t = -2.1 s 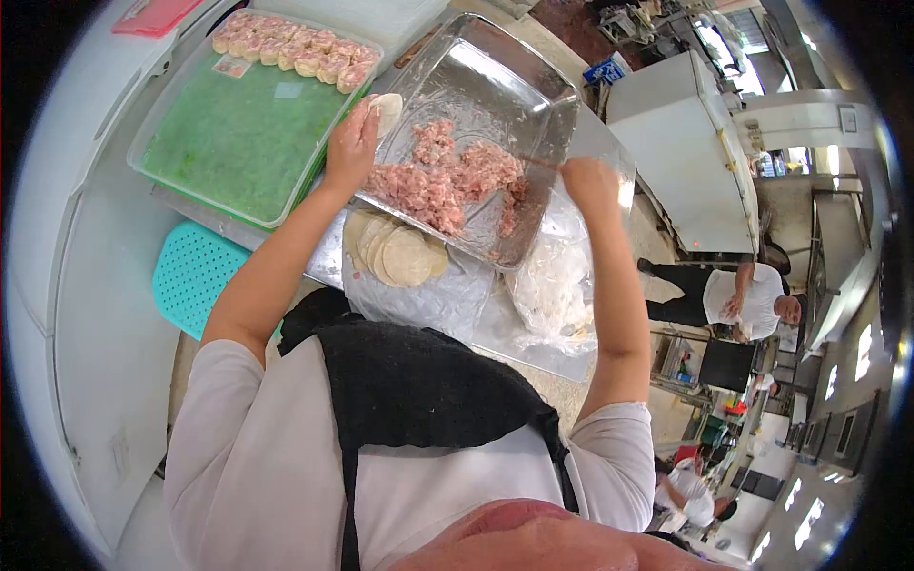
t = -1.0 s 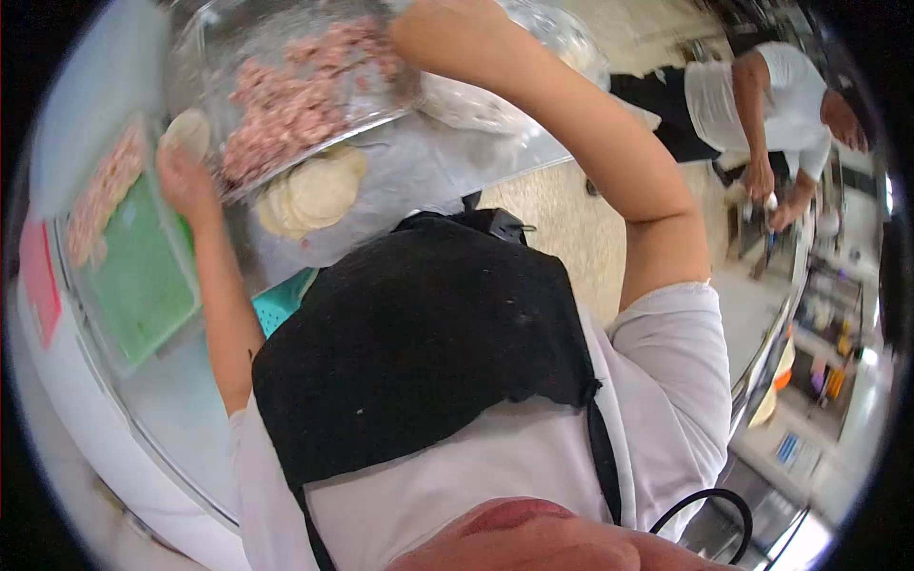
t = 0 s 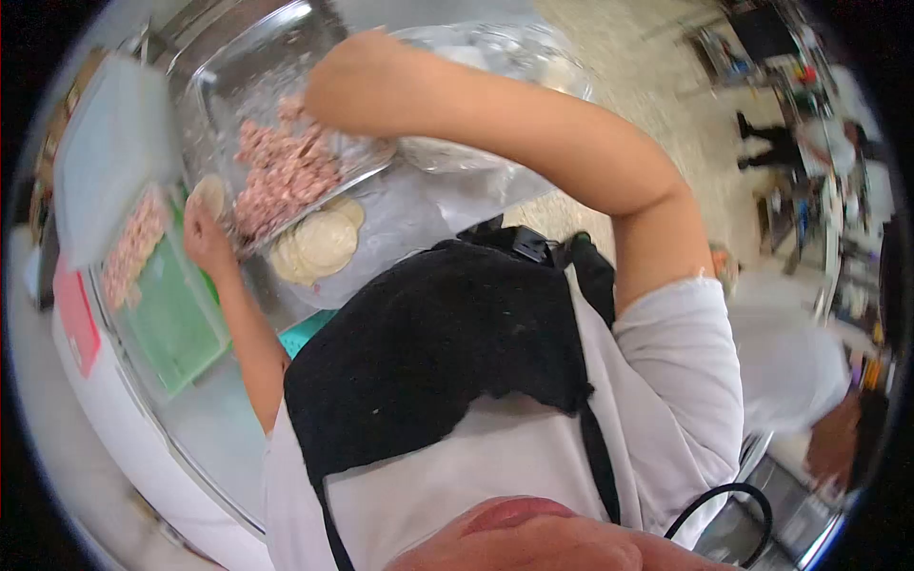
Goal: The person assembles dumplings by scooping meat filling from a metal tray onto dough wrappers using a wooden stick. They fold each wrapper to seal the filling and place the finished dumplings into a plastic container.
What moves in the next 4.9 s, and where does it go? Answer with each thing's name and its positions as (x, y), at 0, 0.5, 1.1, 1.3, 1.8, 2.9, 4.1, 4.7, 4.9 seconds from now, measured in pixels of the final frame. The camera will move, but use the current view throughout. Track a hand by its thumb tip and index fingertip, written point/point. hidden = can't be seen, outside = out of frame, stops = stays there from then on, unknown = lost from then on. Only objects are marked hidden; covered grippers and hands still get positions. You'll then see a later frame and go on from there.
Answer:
wooden stick: hidden (330, 56) (277, 70) (297, 158) (309, 110) (325, 90) (334, 142) (344, 96) (366, 168)
round dough wrapper: (208, 197) (205, 200) (192, 206) (190, 207) (196, 202) stops
left hand: (199, 199)/(197, 192) (192, 201)/(187, 202) (181, 212)/(178, 204) (179, 215)/(174, 209) (184, 212)/(180, 206) stops
right hand: (338, 107)/(341, 99) (346, 36)/(344, 33) (290, 73)/(297, 65) (298, 166)/(305, 155) (308, 100)/(323, 91) (335, 89)/(347, 83) (345, 147)/(350, 145) (352, 88)/(363, 88) (371, 158)/(381, 157)

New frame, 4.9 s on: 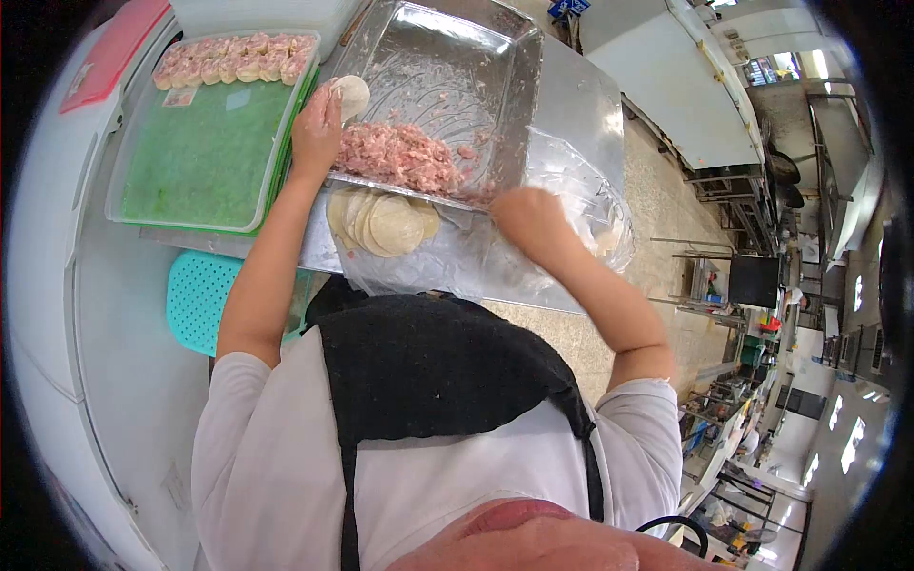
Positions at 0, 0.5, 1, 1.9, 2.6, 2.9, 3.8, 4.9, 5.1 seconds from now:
wooden stick: (483, 206) (487, 198) (512, 142) (522, 219) stops
round dough wrapper: (350, 97) (350, 96) (352, 98) (354, 100) (382, 233) (351, 251) (372, 362) (329, 313) (317, 296)
left hand: (337, 91)/(331, 80) (337, 91)/(332, 80) (340, 91)/(337, 78) (343, 93)/(341, 81) (367, 223)/(373, 208) (335, 246)/(339, 234) (357, 357)/(348, 343) (319, 304)/(321, 290) (306, 287)/(308, 273)
right hand: (507, 206)/(510, 211) (511, 200)/(514, 202) (536, 153)/(537, 156) (469, 287)/(459, 281) (470, 264)/(453, 262) (427, 256)/(408, 262) (445, 363)/(433, 364) (424, 325)/(413, 304) (422, 326)/(417, 315)

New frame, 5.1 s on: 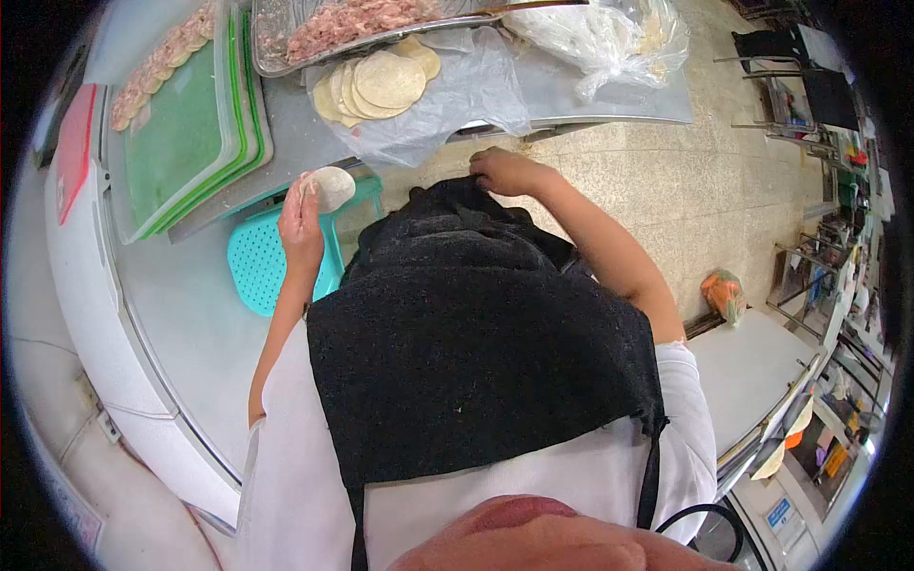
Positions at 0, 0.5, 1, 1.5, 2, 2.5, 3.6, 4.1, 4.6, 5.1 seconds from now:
wooden stick: (526, 6) (526, 6) (526, 6) (526, 6) (526, 6) (526, 6) (526, 6) outside outside outside
round dough wrapper: (330, 188) (326, 182) (383, 185) (370, 184) (316, 164) (344, 121) (426, 132) (304, 122) (291, 87) (293, 81)
left hand: (310, 183)/(313, 171) (306, 177)/(308, 165) (368, 181)/(374, 169) (358, 181)/(365, 168) (295, 163)/(303, 148) (323, 124)/(336, 103) (411, 126)/(399, 117) (285, 121)/(287, 108) (279, 93)/(283, 77) (287, 94)/(292, 80)
right hand: (481, 183)/(472, 174) (497, 200)/(495, 205) (557, 219)/(539, 206) (536, 217)/(524, 205) (541, 223)/(522, 210) (542, 237)/(520, 230) (592, 141)/(566, 123) outside outside outside

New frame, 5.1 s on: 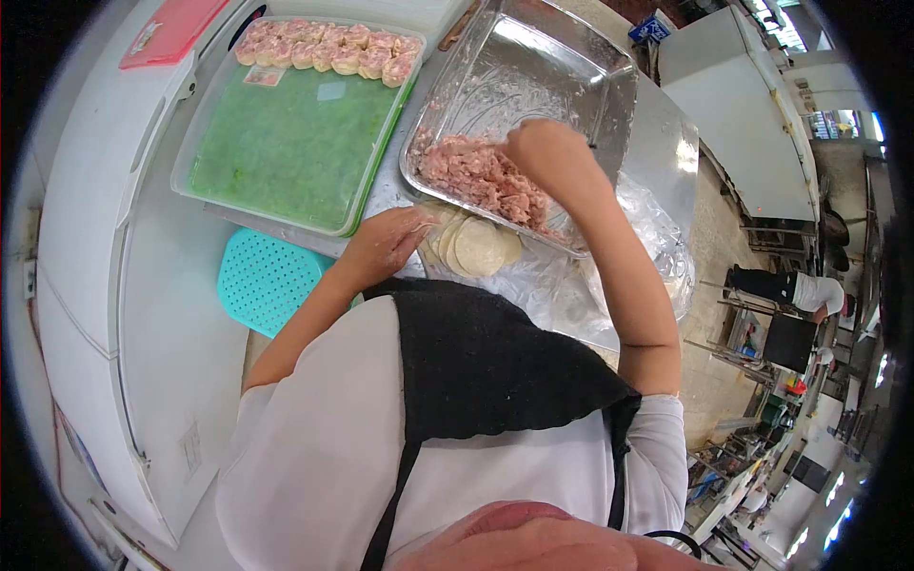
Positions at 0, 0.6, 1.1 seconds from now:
wooden stick: (504, 147) (488, 204) (529, 166)
round dough wrapper: (433, 218) (442, 217) (501, 126)
left hand: (422, 225)/(432, 215) (429, 212)/(438, 201) (450, 82)/(500, 86)
right hand: (516, 148)/(526, 145) (496, 199)/(508, 207) (538, 176)/(533, 162)

